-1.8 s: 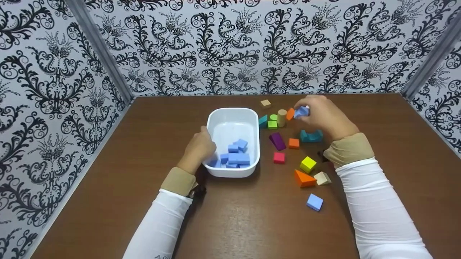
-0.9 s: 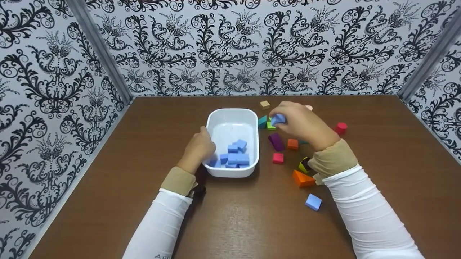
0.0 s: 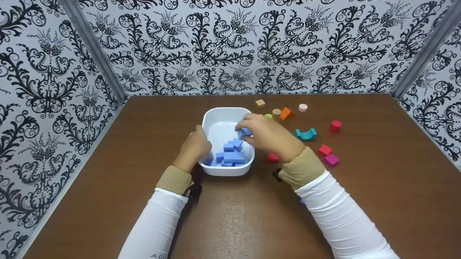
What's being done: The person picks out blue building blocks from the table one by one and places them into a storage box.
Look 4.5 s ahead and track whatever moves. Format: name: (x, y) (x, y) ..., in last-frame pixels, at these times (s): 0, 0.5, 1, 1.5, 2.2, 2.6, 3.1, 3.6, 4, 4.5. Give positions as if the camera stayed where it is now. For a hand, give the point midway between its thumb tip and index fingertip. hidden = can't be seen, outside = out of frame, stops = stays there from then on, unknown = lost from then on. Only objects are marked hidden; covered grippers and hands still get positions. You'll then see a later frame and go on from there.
small light blue block: (244, 132) (231, 137) (230, 135) (229, 135) (224, 144) (222, 144) (218, 146) stops
right hand: (241, 137) (228, 142) (229, 137) (228, 136) (222, 145) (222, 146) (221, 144) (224, 137) (241, 143) (265, 160)

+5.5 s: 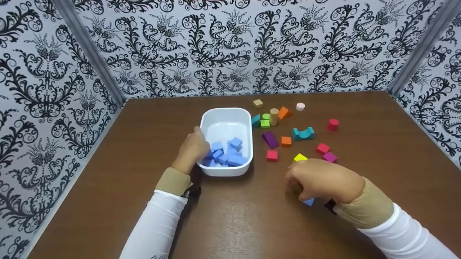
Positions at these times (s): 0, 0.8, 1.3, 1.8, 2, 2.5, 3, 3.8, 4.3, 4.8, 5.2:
light blue square block: (308, 201) (310, 207) (291, 199) (290, 198) (289, 196) (289, 186) (280, 168) (247, 143) (230, 135) (227, 138) (226, 138)
right hand: (297, 197) (302, 205) (293, 201) (292, 200) (290, 199) (290, 191) (279, 172) (246, 148) (228, 138) (225, 141) (224, 140)

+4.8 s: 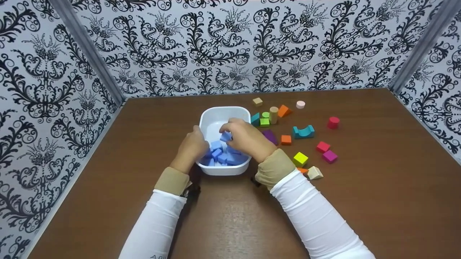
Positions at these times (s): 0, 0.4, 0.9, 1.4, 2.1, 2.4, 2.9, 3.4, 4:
right hand: (224, 140) (223, 139) (223, 140) (226, 141) (226, 141) (226, 141) (225, 141) (231, 133) (278, 117)

